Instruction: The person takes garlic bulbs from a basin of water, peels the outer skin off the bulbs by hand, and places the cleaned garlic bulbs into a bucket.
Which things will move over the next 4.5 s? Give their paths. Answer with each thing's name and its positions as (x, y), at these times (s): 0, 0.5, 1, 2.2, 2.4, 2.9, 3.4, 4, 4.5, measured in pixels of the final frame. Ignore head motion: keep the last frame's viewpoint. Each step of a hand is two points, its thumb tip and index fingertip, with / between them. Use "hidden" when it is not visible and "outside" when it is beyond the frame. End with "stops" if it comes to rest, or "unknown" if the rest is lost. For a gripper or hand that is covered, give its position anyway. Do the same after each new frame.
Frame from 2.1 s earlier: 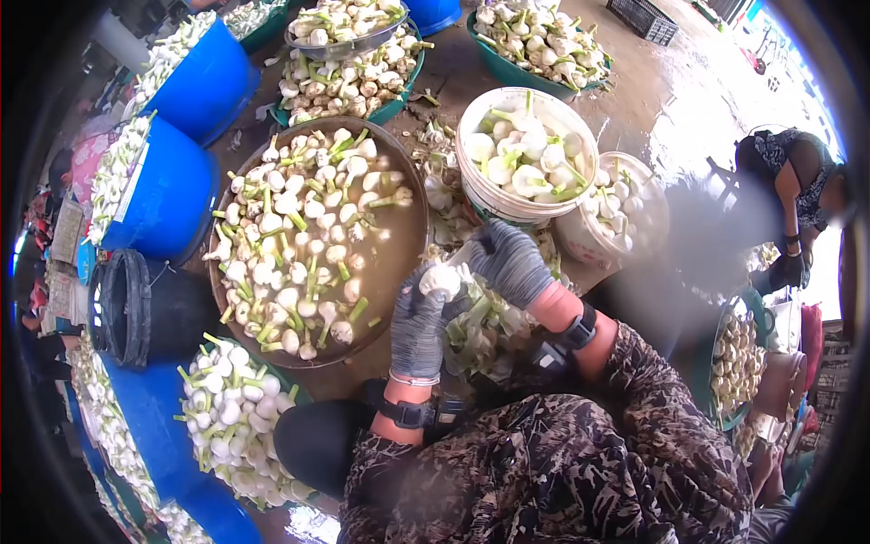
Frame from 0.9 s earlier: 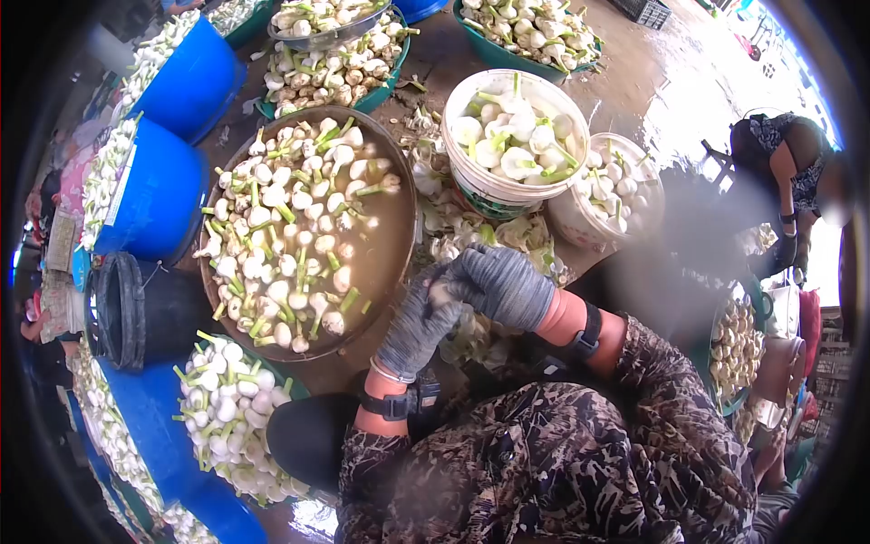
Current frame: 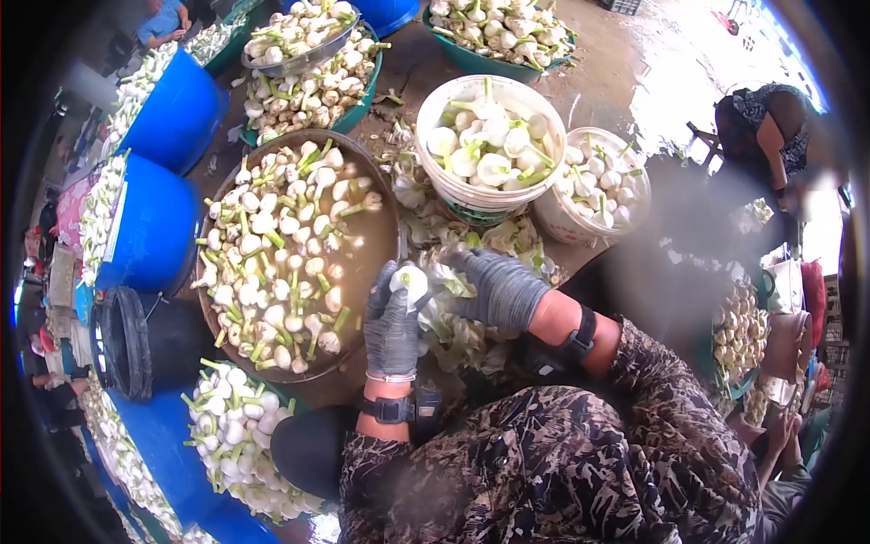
white garlic bulb with green stem: hidden hidden hidden hidden (345, 272) (369, 291) (402, 295) (386, 310) (413, 322)
left hand: (406, 291)/(399, 266) (421, 299)/(409, 276) (406, 299)/(400, 282) (369, 306)/(367, 303) (363, 302)/(358, 297) (369, 305)/(359, 276) (413, 311)/(389, 280) (364, 317)/(386, 287) (433, 341)/(415, 291)
right hand: (454, 308)/(450, 267) (567, 151)/(568, 156) (522, 286)/(523, 278) (443, 301)/(450, 275) (419, 305)/(426, 287) (400, 280)/(399, 274) (429, 277)/(432, 268) (427, 287)/(414, 267) (424, 296)/(434, 290)

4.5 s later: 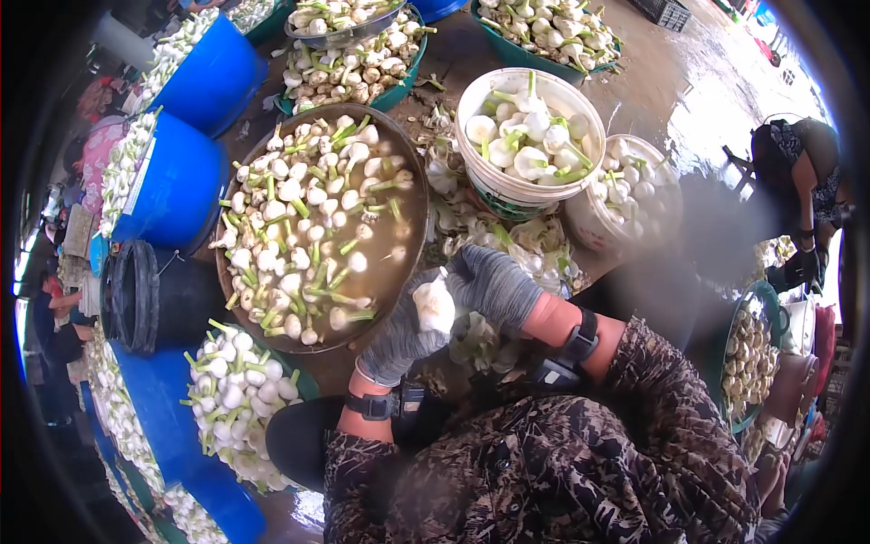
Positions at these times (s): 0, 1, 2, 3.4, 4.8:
white garlic bulb with green stem: (434, 305) (374, 285) (445, 257) (495, 107) (495, 107)
white garlic bulb with green stem: hidden hidden hidden (407, 270) (423, 280)
left hand: (452, 327)/(438, 274) (333, 274)/(368, 261) (382, 291)/(391, 302) (410, 280)/(398, 257) (419, 288)/(428, 256)
right hand: (448, 279)/(458, 275) (461, 323)/(460, 304) (480, 260)/(481, 253) (430, 243)/(434, 240) (463, 258)/(454, 233)

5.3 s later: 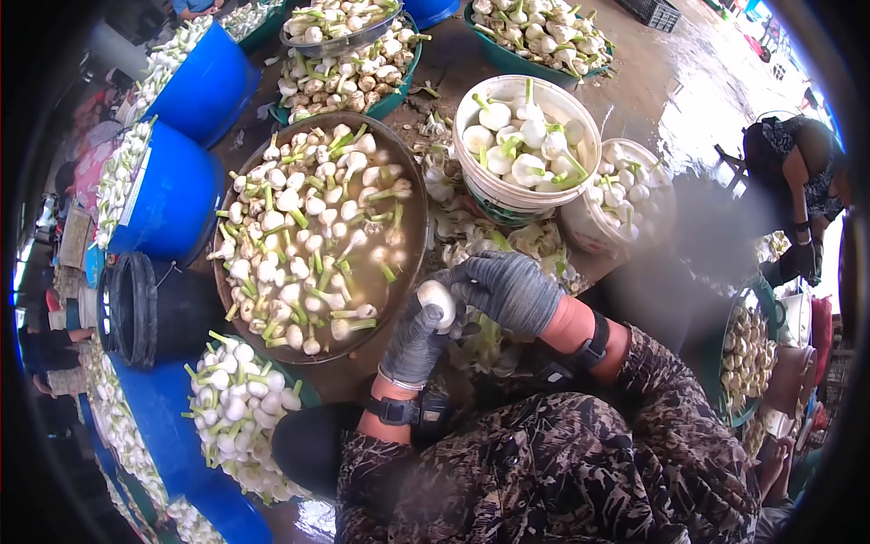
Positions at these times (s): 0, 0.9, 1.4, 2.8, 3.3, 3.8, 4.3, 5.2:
white garlic bulb with green stem: (435, 301) (433, 298) (430, 297) (437, 299) (422, 304) (445, 292) (431, 276) (464, 274)
left hand: (435, 308)/(455, 284) (462, 311)/(430, 278) (457, 310)/(419, 275) (460, 302)/(435, 277) (435, 313)/(415, 280) (444, 300)/(447, 275) (444, 291)/(437, 265) (468, 288)/(458, 256)
right hand: (458, 292)/(457, 280) (458, 297)/(465, 287) (463, 293)/(467, 286) (460, 274)/(465, 271) (485, 270)/(499, 224) (464, 296)/(464, 297) (488, 273)/(505, 254) (492, 270)/(500, 263)

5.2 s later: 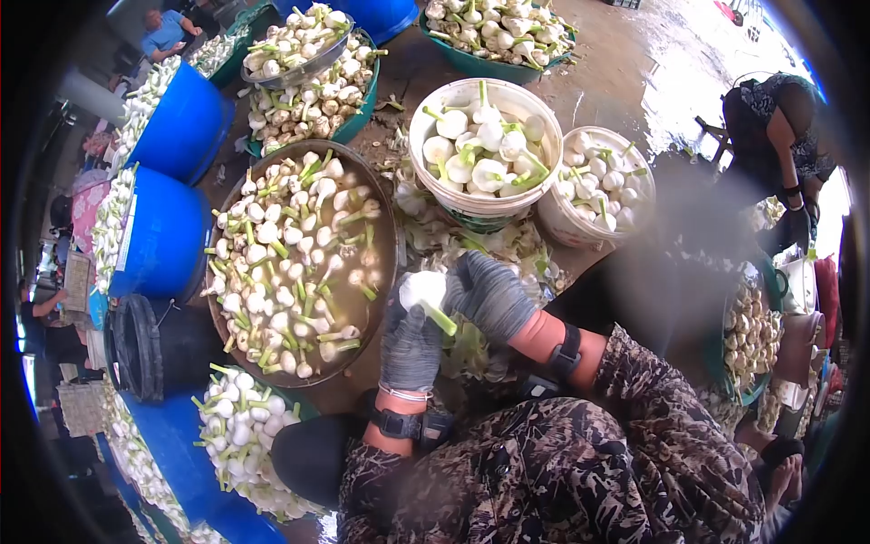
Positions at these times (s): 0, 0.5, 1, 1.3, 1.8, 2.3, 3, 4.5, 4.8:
white garlic bulb with green stem: hidden hidden hidden hidden (368, 310) (400, 306) (395, 316) (380, 314) (419, 277)
left hand: (425, 307)/(416, 276) (436, 299)/(422, 273) (371, 330)/(365, 312) (347, 339)/(345, 322) (376, 320)/(381, 304) (416, 309)/(400, 296) (401, 325)/(411, 301) (355, 305)/(377, 297) (408, 306)/(398, 277)
right hand: (451, 285)/(459, 277) (429, 305)/(420, 269) (352, 266)/(351, 246) (355, 283)/(362, 259) (370, 316)/(364, 291) (419, 299)/(426, 291) (426, 311)/(420, 301) (445, 363)/(441, 342) (412, 274)/(407, 267)

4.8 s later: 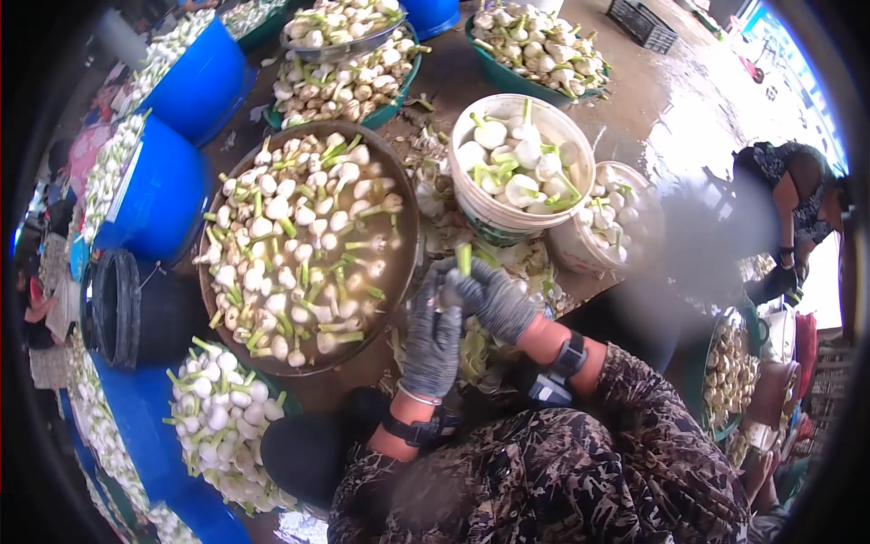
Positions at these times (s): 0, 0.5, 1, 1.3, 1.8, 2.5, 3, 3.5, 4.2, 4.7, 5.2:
white garlic bulb with green stem: hidden hidden (369, 275) (406, 288) (429, 294) (422, 303) (432, 319) (445, 322) (457, 285) hidden hidden
left hand: (446, 306)/(434, 276) (386, 318)/(388, 301) (358, 311)/(355, 297) (405, 301)/(401, 282) (433, 304)/(425, 283) (403, 311)/(423, 288) (453, 330)/(450, 311) (453, 331)/(440, 293) (446, 320)/(419, 275) (407, 310)/(389, 287) (387, 306)/(371, 292)
right hand: (453, 274)/(444, 267) (377, 273)/(362, 261) (368, 290)/(370, 271) (424, 297)/(423, 268) (453, 282)/(461, 278) (481, 255)/(492, 252) (453, 319)/(459, 306) (454, 310)/(460, 303) (442, 276)/(433, 273) (378, 261)/(373, 241) (380, 241)/(372, 240)

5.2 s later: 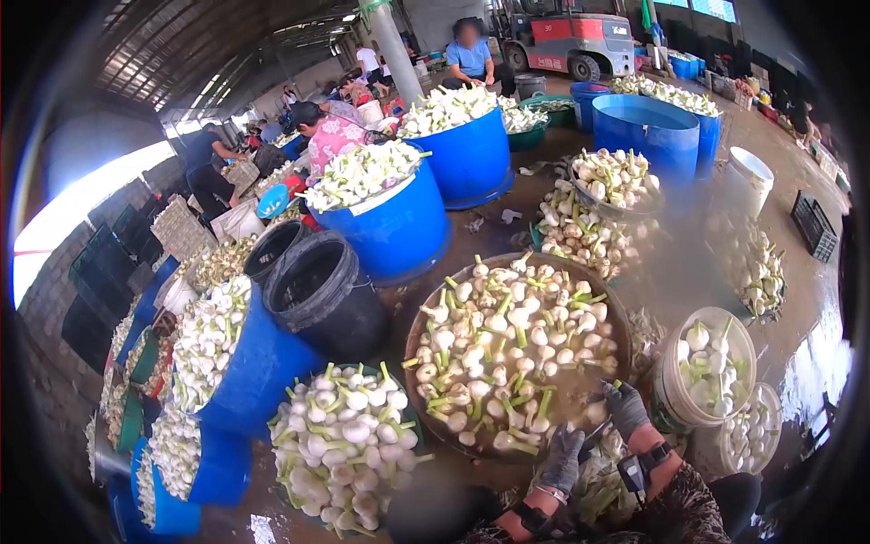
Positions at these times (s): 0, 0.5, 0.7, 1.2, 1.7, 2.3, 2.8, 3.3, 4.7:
white garlic bulb with green stem: (595, 411) (618, 445) (623, 446) (619, 444) (622, 442) (624, 448) (629, 453) (630, 468) (648, 456)
left hand: (581, 439)/(572, 422) (622, 448)/(617, 434) (626, 454)/(623, 434) (627, 448)/(624, 436) (627, 445)/(621, 433) (627, 452)/(623, 439) (627, 460)/(630, 434) (636, 485)/(643, 442) (596, 426)/(600, 419)
right hand: (603, 390)/(596, 386) (638, 450)/(644, 449) (641, 449)/(649, 447) (637, 447)/(642, 445) (640, 446)/(647, 445) (639, 451)/(647, 445) (684, 427)/(688, 421) (641, 464)/(646, 459) (662, 448)/(652, 444)

